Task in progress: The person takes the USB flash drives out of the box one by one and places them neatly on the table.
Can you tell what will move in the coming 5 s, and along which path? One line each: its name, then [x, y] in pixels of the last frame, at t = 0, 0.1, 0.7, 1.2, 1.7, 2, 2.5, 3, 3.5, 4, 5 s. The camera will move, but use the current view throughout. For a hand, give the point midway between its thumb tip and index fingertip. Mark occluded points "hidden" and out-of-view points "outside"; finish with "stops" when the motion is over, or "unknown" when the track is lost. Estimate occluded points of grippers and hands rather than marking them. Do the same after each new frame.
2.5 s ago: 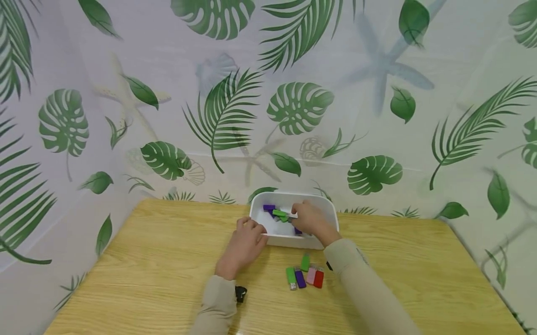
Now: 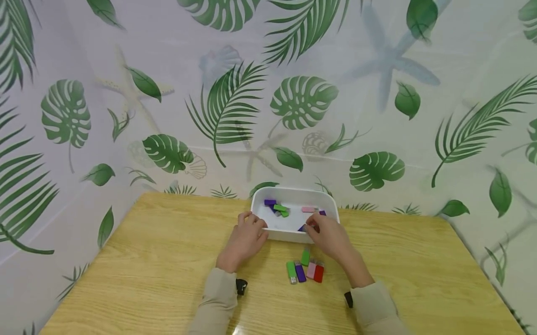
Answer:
gray USB flash drive: hidden hidden [315, 236] [320, 248] [326, 262] [328, 268] [317, 265] [302, 261] [291, 287] [288, 285] [286, 284]
right hand: [311, 222] [312, 223] [311, 232] [317, 230] [320, 246] [320, 252] [315, 246] [304, 251] [293, 274] [288, 278] [287, 276]

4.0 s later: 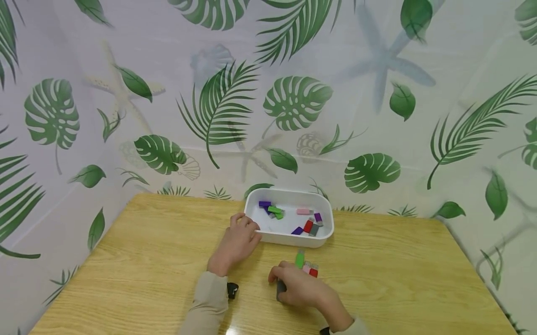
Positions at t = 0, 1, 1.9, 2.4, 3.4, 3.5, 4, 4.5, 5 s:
gray USB flash drive: [281, 288] [279, 287] [278, 283] [273, 278] [276, 277] stops
right hand: [282, 281] [281, 279] [282, 276] [279, 277] [283, 274] [283, 274] [284, 275] [292, 256] [295, 223]

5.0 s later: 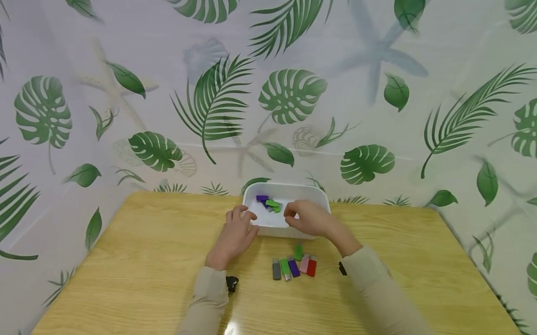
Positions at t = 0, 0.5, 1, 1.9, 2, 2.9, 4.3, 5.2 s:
green USB flash drive: [273, 203] [273, 203] [273, 204] [274, 202] [274, 202] [296, 196] [327, 217] [323, 222]
right hand: [293, 216] [286, 204] [282, 204] [284, 201] [286, 201] [299, 194] [326, 209] [325, 214]

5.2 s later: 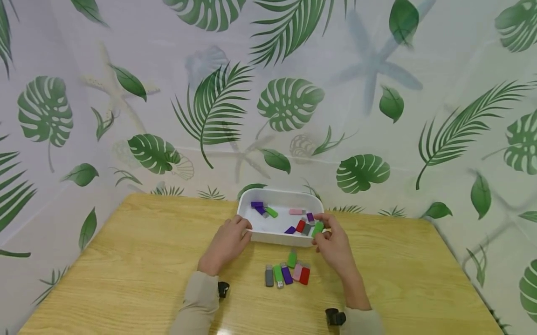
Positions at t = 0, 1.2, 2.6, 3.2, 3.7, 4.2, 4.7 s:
green USB flash drive: [317, 229] [313, 245] [257, 280] [259, 277] [258, 278] [263, 279] [263, 276]
right hand: [320, 221] [309, 241] [259, 275] [261, 271] [260, 272] [264, 274] [276, 264]

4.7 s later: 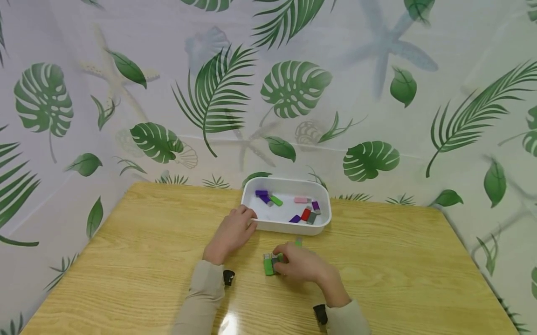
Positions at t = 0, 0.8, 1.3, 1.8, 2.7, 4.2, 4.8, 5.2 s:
green USB flash drive: [276, 200] [276, 200] [276, 200] [276, 200] [274, 201] [305, 205] [308, 290] [305, 298]
right hand: [281, 253] [296, 241] [299, 238] [299, 222] [282, 203] [305, 201] [305, 289] [306, 296]

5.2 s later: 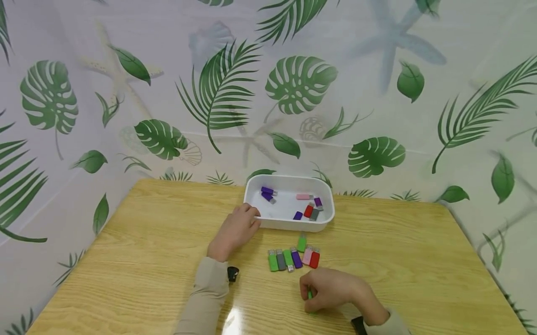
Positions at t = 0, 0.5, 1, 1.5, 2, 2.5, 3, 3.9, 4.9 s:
green USB flash drive: [301, 243] [301, 243] [301, 243] [301, 243] [302, 242] [303, 255] hidden hidden [304, 259]
right hand: [311, 292] [308, 274] [298, 250] [299, 250] [307, 248] [308, 257] [286, 260] [289, 250] [327, 254]

